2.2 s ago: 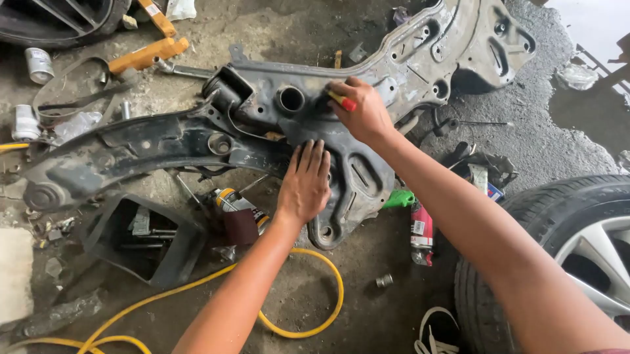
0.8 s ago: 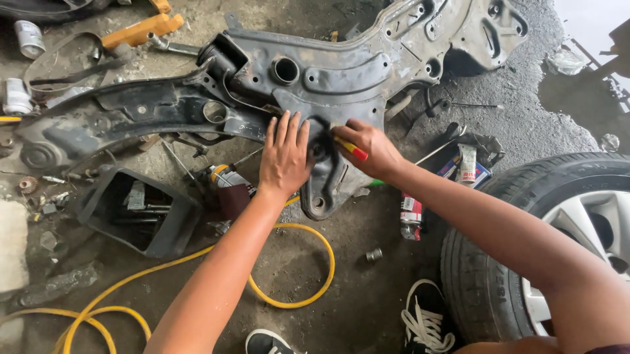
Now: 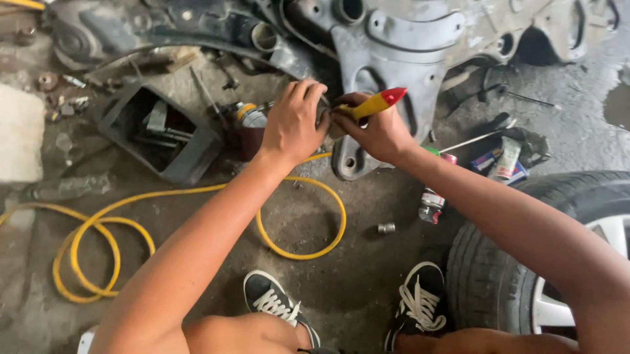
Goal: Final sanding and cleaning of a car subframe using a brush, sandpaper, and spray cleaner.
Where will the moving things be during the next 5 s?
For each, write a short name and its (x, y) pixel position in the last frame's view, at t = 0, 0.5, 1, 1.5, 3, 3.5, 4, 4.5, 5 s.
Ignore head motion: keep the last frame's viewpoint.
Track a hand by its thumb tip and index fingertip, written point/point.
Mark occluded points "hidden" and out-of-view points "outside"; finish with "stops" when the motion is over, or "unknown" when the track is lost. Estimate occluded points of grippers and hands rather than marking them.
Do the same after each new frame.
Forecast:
yellow paintbrush with red tip: (366, 107) (273, 144) (249, 155) (253, 148) (399, 52) (359, 41) (348, 42) (365, 50) (380, 51)
maroon sandpaper piece: (251, 143) (251, 143) (255, 140) (265, 144) (437, 69) (401, 88) (401, 68) (417, 61) (433, 60)
left hand: (325, 115)/(323, 95) (267, 177)/(255, 153) (255, 169)/(253, 163) (263, 162)/(256, 152) (416, 84)/(401, 80) (370, 45)/(367, 37) (364, 52)/(356, 42) (379, 63)/(374, 55) (388, 54)/(388, 43)
right hand: (337, 118)/(337, 100) (267, 165)/(268, 154) (257, 144)/(267, 120) (275, 153)/(268, 132) (433, 99)/(433, 77) (401, 110)/(403, 90) (396, 96)/(398, 79) (413, 87)/(405, 65) (426, 88)/(422, 64)

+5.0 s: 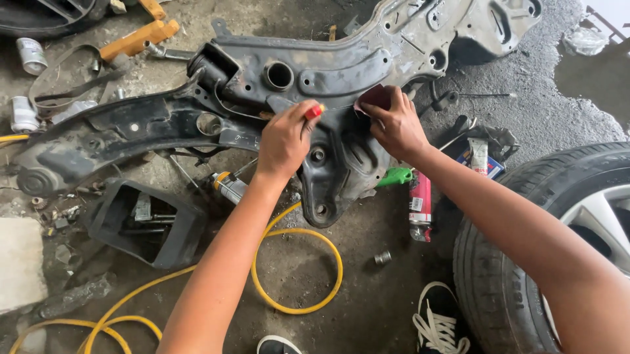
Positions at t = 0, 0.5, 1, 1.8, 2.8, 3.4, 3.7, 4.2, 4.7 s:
yellow paintbrush with red tip: (312, 115) (324, 128) (271, 103) (262, 103) (312, 126) (276, 126) (289, 133) (317, 140) (317, 137)
maroon sandpaper piece: (372, 99) (346, 124) (331, 133) (303, 135) (382, 95) (345, 150) (361, 151) stops
left hand: (320, 116)/(317, 106) (330, 141)/(324, 127) (281, 107)/(275, 94) (273, 106)/(267, 95) (320, 131)/(317, 117) (287, 130)/(282, 121) (297, 139)/(293, 127) (325, 146)/(323, 136) (326, 144)/(321, 134)
right hand: (374, 125)/(363, 106) (357, 139)/(350, 133) (341, 146)/(330, 138) (309, 150)/(295, 141) (376, 118)/(373, 105) (335, 165)/(328, 157) (363, 170)/(358, 162) (362, 169)/(353, 156) (358, 170)/(349, 154)

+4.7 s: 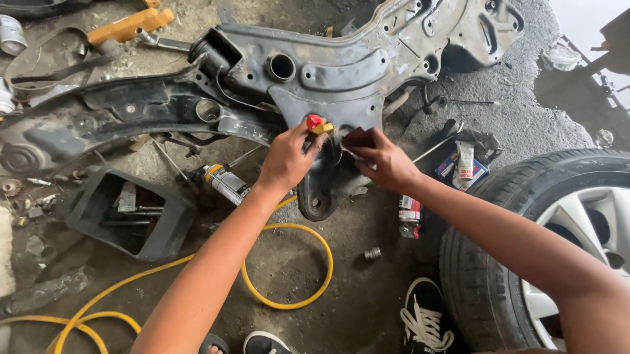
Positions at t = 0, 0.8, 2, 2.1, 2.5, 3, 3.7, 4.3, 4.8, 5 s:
yellow paintbrush with red tip: (320, 127) (305, 129) (342, 160) (335, 149) (349, 156) (327, 151) (290, 132) (274, 137) (276, 194) (267, 186)
maroon sandpaper piece: (356, 142) (336, 201) (375, 144) (379, 142) (385, 140) (360, 172) (336, 208) (306, 218) (334, 174) (329, 170)
left hand: (328, 134)/(324, 124) (315, 141)/(307, 138) (339, 180)/(333, 170) (340, 163)/(334, 150) (350, 176)/(348, 160) (328, 178)/(319, 171) (297, 148)/(289, 142) (279, 153)/(275, 146) (293, 204)/(287, 204) (288, 199)/(279, 201)
right hand: (355, 164)/(347, 148) (347, 210)/(334, 201) (372, 163)/(366, 149) (373, 160)/(371, 145) (375, 158)/(376, 144) (357, 182)/(348, 180) (342, 214)/(336, 207) (316, 216)/(312, 215) (337, 188)/(332, 178) (331, 185)/(327, 174)

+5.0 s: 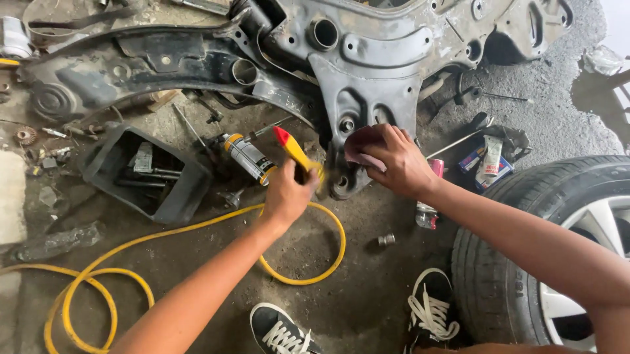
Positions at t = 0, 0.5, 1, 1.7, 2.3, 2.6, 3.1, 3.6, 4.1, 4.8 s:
yellow paintbrush with red tip: (299, 157) (315, 166) (294, 89) (287, 94) (312, 92) (325, 93) (357, 92) (310, 70) (302, 79) (329, 74)
maroon sandpaper piece: (364, 148) (354, 162) (348, 102) (345, 85) (376, 64) (385, 68) (403, 69) (359, 108) (364, 88) (374, 118)
left hand: (319, 173)/(309, 174) (328, 183)/(321, 182) (305, 94)/(299, 76) (300, 95)/(295, 80) (321, 93)/(319, 78) (332, 94)/(332, 81) (357, 113)/(349, 93) (323, 75)/(317, 74) (318, 83)/(311, 73) (341, 77)/(339, 67)
right hand: (365, 164)/(362, 152) (353, 174)/(347, 163) (347, 121)/(349, 110) (347, 99)/(353, 96) (379, 89)/(379, 78) (385, 93)/(386, 81) (392, 89)/(396, 77) (363, 130)/(364, 124) (366, 113)/(367, 104) (375, 127)/(372, 122)

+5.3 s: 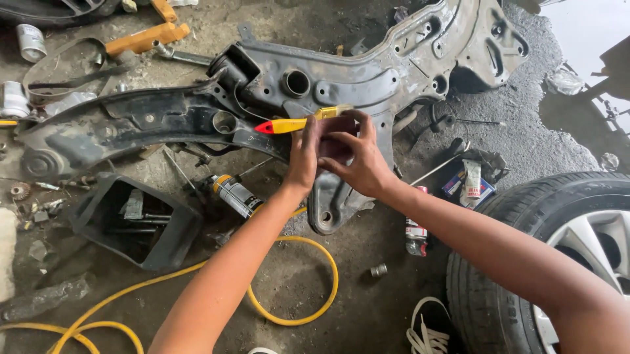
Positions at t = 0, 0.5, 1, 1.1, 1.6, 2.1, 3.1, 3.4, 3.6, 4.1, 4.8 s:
yellow paintbrush with red tip: (300, 122) (333, 112) (368, 120) (368, 120) (355, 113) (355, 120) (339, 140) (329, 150) (307, 181) (245, 226) (225, 224)
maroon sandpaper piece: (336, 141) (344, 164) (301, 151) (298, 153) (295, 156) (299, 162) (309, 208) (304, 210) (290, 227) (233, 245) (242, 243)
left hand: (326, 122)/(324, 117) (341, 145)/(335, 124) (294, 140)/(289, 127) (290, 143)/(282, 129) (288, 149)/(279, 132) (289, 156)/(283, 135) (301, 193)/(293, 179) (291, 193)/(287, 179) (279, 212)/(278, 201) (224, 241)/(227, 231) (218, 227)/(209, 215)
right hand: (319, 162)/(327, 138) (342, 144)/(342, 131) (354, 134)/(360, 120) (354, 128)/(357, 116) (344, 120)/(349, 108) (340, 129)/(344, 118) (321, 147)/(325, 137) (317, 164)/(316, 157) (297, 200)/(302, 189) (245, 236)/(247, 226) (234, 216)/(237, 184)

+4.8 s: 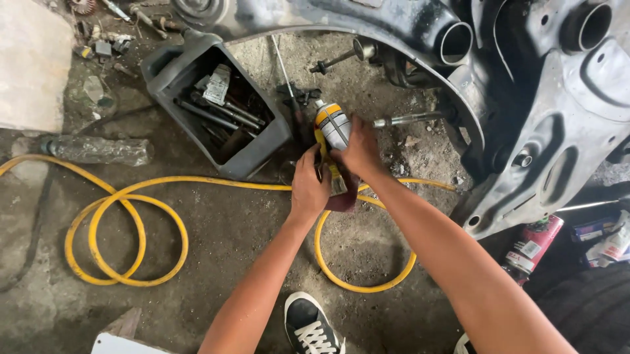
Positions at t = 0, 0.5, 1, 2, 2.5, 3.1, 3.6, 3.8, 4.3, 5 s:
yellow paintbrush with red tip: (328, 162) (342, 162) stops
silver spray can with orange bands: (335, 128) (534, 204) outside outside outside outside outside outside outside outside
left hand: (325, 165)/(319, 145) (449, 202)/(459, 167) (568, 155)/(598, 127) (541, 143)/(575, 108) (544, 153)/(579, 121) (519, 150)/(546, 130) (522, 149)/(545, 132) (519, 148)/(541, 134) (519, 145)/(542, 130) (526, 142)/(567, 103)
right hand: (333, 153)/(353, 116) (478, 252)/(511, 187) outside outside (629, 236)/outside (615, 238)/outside (606, 258)/(616, 168) outside outside outside

